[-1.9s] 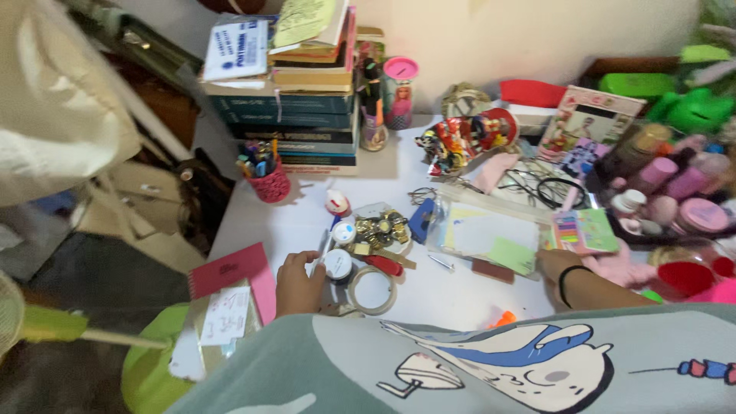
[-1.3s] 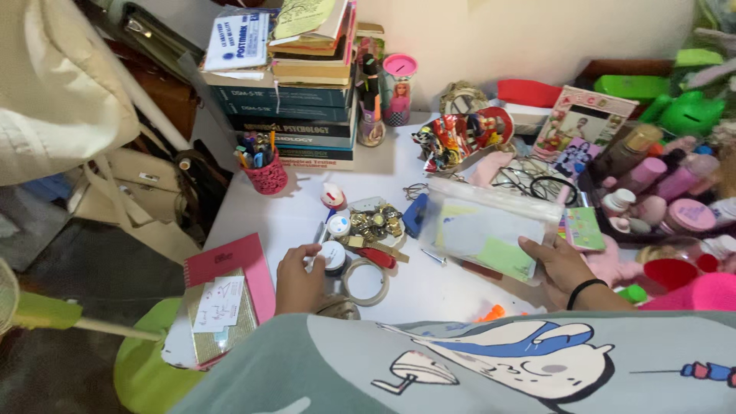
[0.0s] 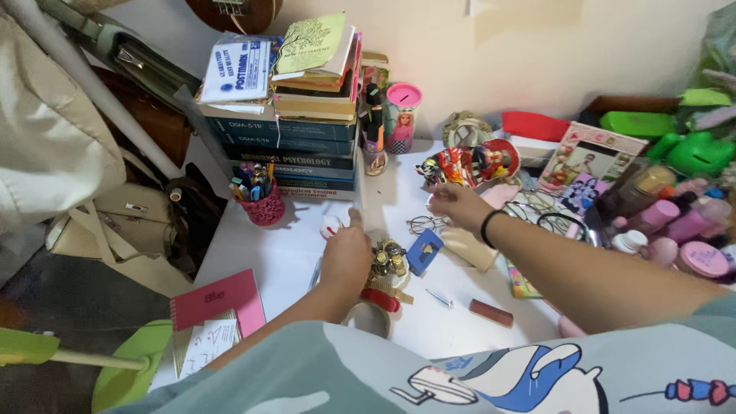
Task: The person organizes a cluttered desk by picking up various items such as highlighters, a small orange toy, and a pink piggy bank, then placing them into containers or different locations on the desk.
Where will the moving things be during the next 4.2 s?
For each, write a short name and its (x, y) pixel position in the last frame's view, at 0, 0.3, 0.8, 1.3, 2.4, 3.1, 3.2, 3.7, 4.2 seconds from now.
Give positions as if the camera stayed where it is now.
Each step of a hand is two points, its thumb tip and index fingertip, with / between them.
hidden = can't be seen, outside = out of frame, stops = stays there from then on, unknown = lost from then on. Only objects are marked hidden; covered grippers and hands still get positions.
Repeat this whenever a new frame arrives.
clear plastic pouch of sticky notes: (359, 201) (358, 196) (363, 181) (365, 183) (366, 174) (370, 174) (371, 171) (367, 157) (366, 154)
glass jar of highlighters: (375, 152) (375, 152) (377, 152) (378, 157) (388, 158) (388, 158) (388, 158) (388, 158) (389, 166)
left hand: (360, 237)/(347, 210) (364, 227)/(348, 199) (370, 219)/(348, 177) (372, 217)/(350, 176) (370, 210)/(366, 212) (377, 204)/(373, 212) (373, 205)/(371, 211) (379, 197)/(364, 199) (381, 192)/(363, 185)
right hand: (431, 208)/(428, 195) (405, 182)/(407, 170) (379, 178)/(394, 157) (376, 170)/(391, 161) (387, 123)/(381, 116) (376, 116)/(391, 92) (376, 119)/(387, 90) (379, 134)/(386, 122) (403, 131)/(406, 136)

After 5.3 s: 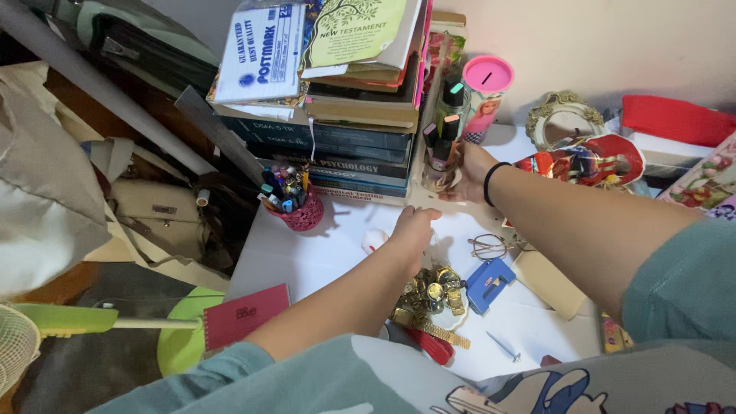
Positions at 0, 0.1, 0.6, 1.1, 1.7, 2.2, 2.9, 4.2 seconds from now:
cream floral fabric pouch: hidden hidden hidden hidden (372, 411) (372, 411) outside outside
left hand: (439, 212)/(429, 209) (439, 212)/(429, 207) (437, 214)/(416, 196) (398, 277)/(397, 255) (349, 375)/(366, 339) (366, 401)/(363, 362) outside (321, 327)/(316, 316)
right hand: (454, 143)/(441, 149) (453, 145)/(440, 153) (472, 186)/(464, 188) (514, 373)/(501, 351) outside outside outside/(549, 412) outside

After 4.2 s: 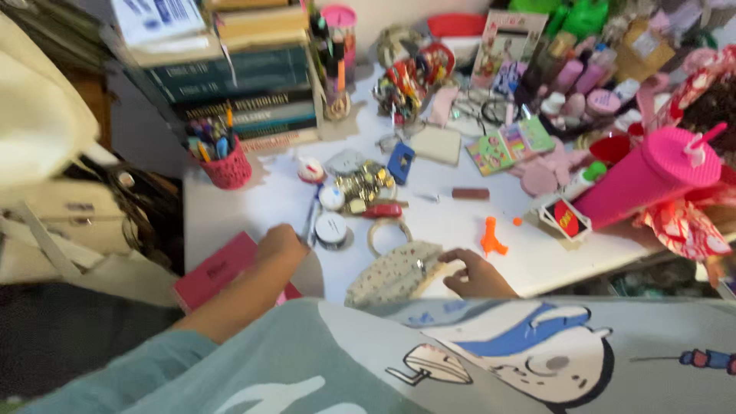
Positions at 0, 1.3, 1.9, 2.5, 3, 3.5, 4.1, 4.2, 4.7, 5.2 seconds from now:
pink lattice pen cup: (228, 167) (237, 167) (280, 233) (335, 221) (364, 213) (366, 227) (327, 230) (324, 221) stops
bunch of pens, pencils and a ruler: (210, 140) (219, 138) (271, 204) (363, 171) (409, 167) (428, 186) (424, 210) (423, 212) (422, 223) (418, 215)
gray and white pen: (309, 224) (404, 217) hidden hidden hidden hidden hidden hidden hidden hidden
left hand: (306, 250)/(298, 247) (223, 156)/(222, 158) (260, 226)/(264, 217) (335, 228)/(319, 188) (367, 257)/(365, 190) (363, 267)/(364, 208) (331, 276)/(314, 210) (329, 270)/(308, 202) (330, 258)/(300, 190) (326, 259)/(298, 195)
right hand: (448, 283)/(442, 263) (416, 226)/(415, 225) (415, 221)/(419, 194) (347, 186)/(333, 198) (393, 167)/(383, 177) (440, 156)/(431, 156) (432, 178)/(429, 189) (432, 181)/(429, 190) (434, 189)/(428, 199) (450, 214)/(459, 216)

